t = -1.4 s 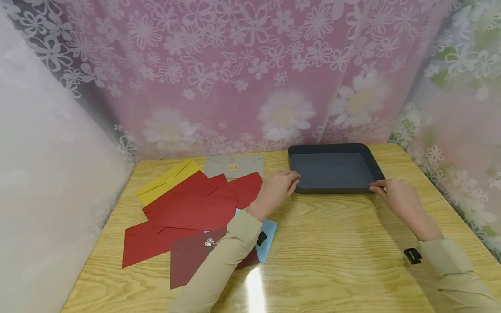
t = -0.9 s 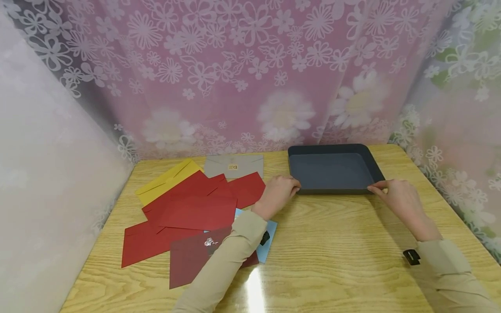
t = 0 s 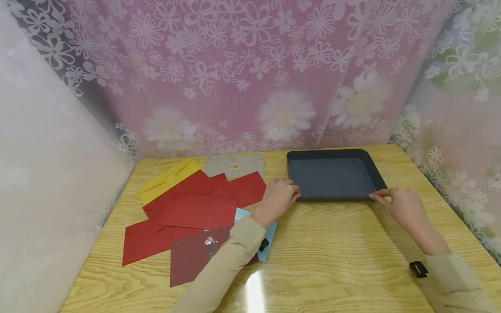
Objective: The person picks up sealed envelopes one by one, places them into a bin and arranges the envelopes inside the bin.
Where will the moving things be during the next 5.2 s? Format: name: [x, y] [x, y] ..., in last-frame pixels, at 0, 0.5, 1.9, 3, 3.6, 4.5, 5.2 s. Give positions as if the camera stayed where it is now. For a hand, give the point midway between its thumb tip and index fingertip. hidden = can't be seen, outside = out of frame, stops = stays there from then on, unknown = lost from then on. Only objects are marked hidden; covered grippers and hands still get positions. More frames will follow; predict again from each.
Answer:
dark gray tray: [334, 176] [333, 181] [326, 195] stops
left hand: [304, 195] [302, 202] [293, 223] [293, 223] [255, 207] [208, 245] [206, 230]
right hand: [377, 195] [376, 202] [371, 221] [359, 215] stops

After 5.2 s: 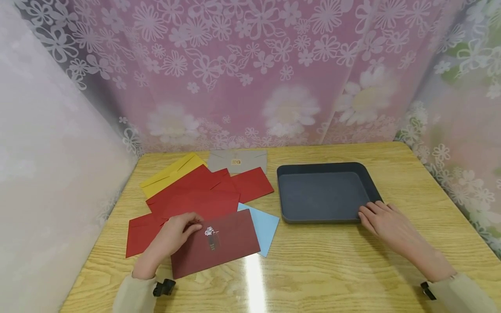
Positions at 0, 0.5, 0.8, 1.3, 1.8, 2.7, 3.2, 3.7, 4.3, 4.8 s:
maroon envelope with flower emblem: [214, 242] [231, 208] [257, 191] [321, 173] [327, 186] [326, 206] [325, 209] stops
left hand: [208, 226] [221, 191] [245, 175] [299, 162] [314, 169] [316, 198] [314, 200] [283, 179] [215, 179] [206, 197]

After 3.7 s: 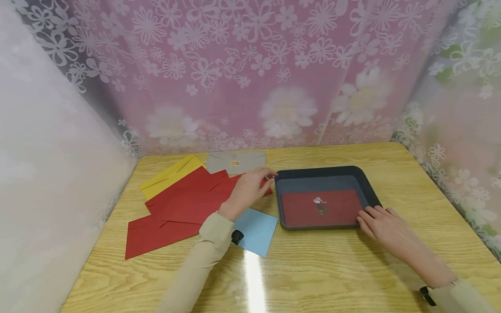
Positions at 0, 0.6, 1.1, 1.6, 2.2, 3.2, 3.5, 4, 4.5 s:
red envelope: [198, 209] [198, 209] [201, 209] [203, 210] [209, 191] [279, 173] [319, 171] [324, 197] [324, 207]
left hand: [281, 179] [213, 181] [205, 198] [202, 203] [208, 179] [277, 155] [307, 157] [323, 181] [320, 191]

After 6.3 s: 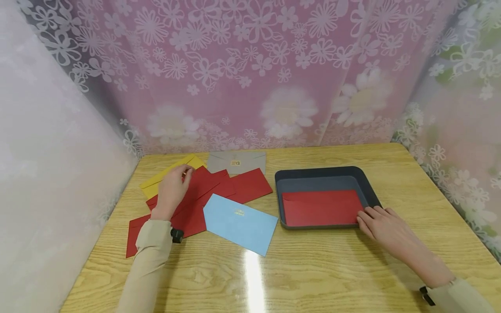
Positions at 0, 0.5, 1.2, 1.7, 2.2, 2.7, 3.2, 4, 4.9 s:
red envelope: [189, 192] [183, 195] [184, 194] [187, 189] [205, 182] [234, 179] [285, 173] [323, 193] [322, 207]
left hand: [200, 171] [179, 187] [179, 192] [180, 180] [199, 170] [231, 163] [278, 157] [316, 179] [314, 190]

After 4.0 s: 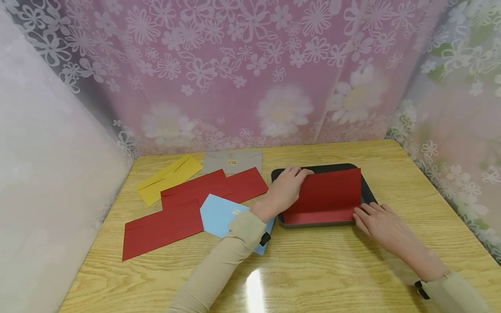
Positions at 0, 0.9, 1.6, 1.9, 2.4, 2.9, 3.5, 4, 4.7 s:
red envelope: [319, 191] [318, 205] stops
red envelope: [162, 229] [162, 229] [162, 229] [162, 229] [162, 229] [162, 229] [164, 228] [165, 231] [171, 216]
left hand: [312, 177] [310, 188] [285, 176] [259, 174] [205, 183] [175, 205] [172, 220] [172, 223] [174, 201]

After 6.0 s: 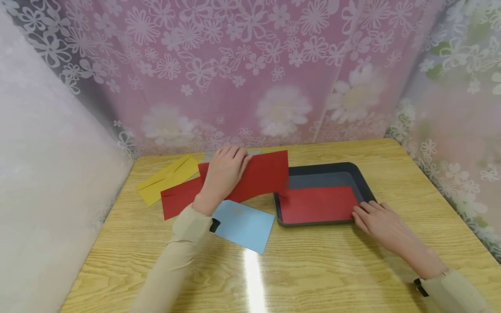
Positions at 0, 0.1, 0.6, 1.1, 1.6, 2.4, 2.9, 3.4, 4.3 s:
red envelope: [245, 178] [256, 177] [301, 175] [320, 191] [320, 198] [319, 204] stops
left hand: [254, 158] [264, 157] [305, 158] [320, 171] [324, 180] [305, 175] [257, 183] [240, 209] [236, 217]

